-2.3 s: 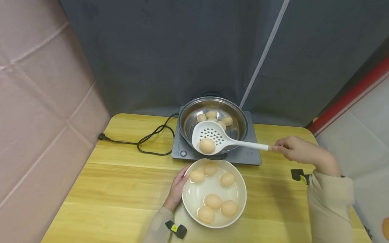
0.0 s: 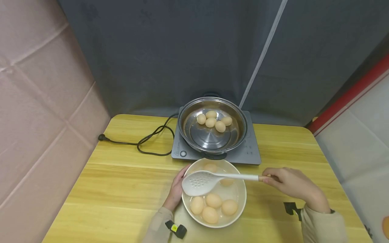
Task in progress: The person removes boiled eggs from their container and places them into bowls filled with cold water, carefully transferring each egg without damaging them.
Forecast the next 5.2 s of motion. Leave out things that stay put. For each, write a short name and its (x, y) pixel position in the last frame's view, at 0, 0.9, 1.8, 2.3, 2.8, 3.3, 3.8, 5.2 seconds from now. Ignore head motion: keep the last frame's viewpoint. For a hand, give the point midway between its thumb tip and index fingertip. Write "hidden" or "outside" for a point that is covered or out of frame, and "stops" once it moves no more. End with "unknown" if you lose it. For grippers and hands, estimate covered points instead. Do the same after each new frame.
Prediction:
white slotted spoon: (215, 178) (217, 156) (234, 114) (234, 116) (231, 121) (228, 129) (226, 136) (224, 139)
brown egg: (220, 126) (220, 126) (220, 126) (220, 126) (220, 134) (219, 140) (215, 145) (210, 145)
right hand: (264, 182) (269, 170) (275, 138) (275, 135) (273, 137) (271, 142) (269, 146) (269, 149)

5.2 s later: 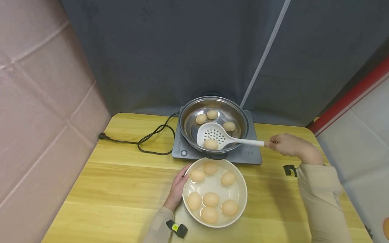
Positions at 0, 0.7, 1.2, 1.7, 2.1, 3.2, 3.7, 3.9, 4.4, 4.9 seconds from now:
white slotted spoon: (225, 138) (227, 136) (234, 134) (241, 143) (241, 155) (236, 179) (236, 180) (235, 181) (236, 178) (236, 163)
brown egg: (211, 144) (212, 140) (218, 138) (225, 147) (224, 160) (220, 188) (222, 192) (222, 194) (219, 192) (219, 192)
right hand: (270, 149) (273, 150) (284, 152) (296, 165) (300, 179) (291, 200) (288, 199) (287, 198) (287, 193) (293, 176)

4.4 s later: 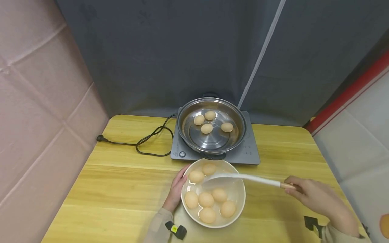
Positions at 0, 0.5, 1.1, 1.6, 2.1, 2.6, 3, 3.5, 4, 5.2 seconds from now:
white slotted spoon: (234, 178) (234, 162) (228, 119) (223, 113) (219, 121) (219, 131) (219, 135) (218, 138) (220, 138) (224, 137)
brown egg: (207, 128) (207, 128) (207, 128) (207, 128) (206, 132) (205, 143) (205, 146) (204, 145) (205, 145) (207, 142)
right hand: (285, 191) (290, 174) (274, 133) (264, 126) (260, 130) (260, 139) (261, 142) (262, 146) (264, 147) (270, 149)

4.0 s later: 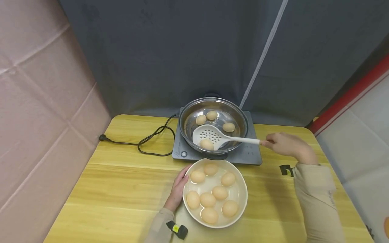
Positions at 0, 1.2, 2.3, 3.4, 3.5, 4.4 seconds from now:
white slotted spoon: (221, 138) (225, 137) (231, 143) (222, 175) (222, 176) (222, 170)
brown egg: (207, 144) (209, 142) (213, 149) (206, 188) (205, 191) (200, 202)
right hand: (266, 147) (272, 149) (286, 162) (278, 190) (276, 190) (275, 183)

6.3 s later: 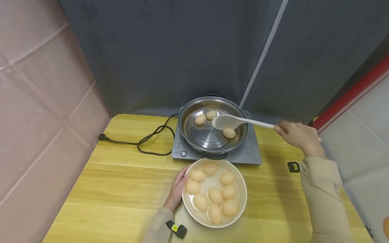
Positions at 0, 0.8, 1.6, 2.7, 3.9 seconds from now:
white slotted spoon: (237, 122) (234, 133) (227, 138) (225, 136) (226, 156)
brown egg: (229, 133) (221, 145) (213, 145) (210, 142) (210, 164)
right hand: (277, 130) (274, 138) (270, 145) (272, 147) (282, 175)

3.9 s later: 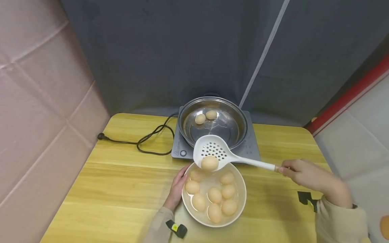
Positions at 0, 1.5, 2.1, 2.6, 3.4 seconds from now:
white slotted spoon: (226, 156) (223, 179) (226, 169) (226, 127) (216, 104)
brown egg: (210, 163) (206, 195) stops
right hand: (281, 174) (275, 193) (282, 182) (278, 144) (251, 112)

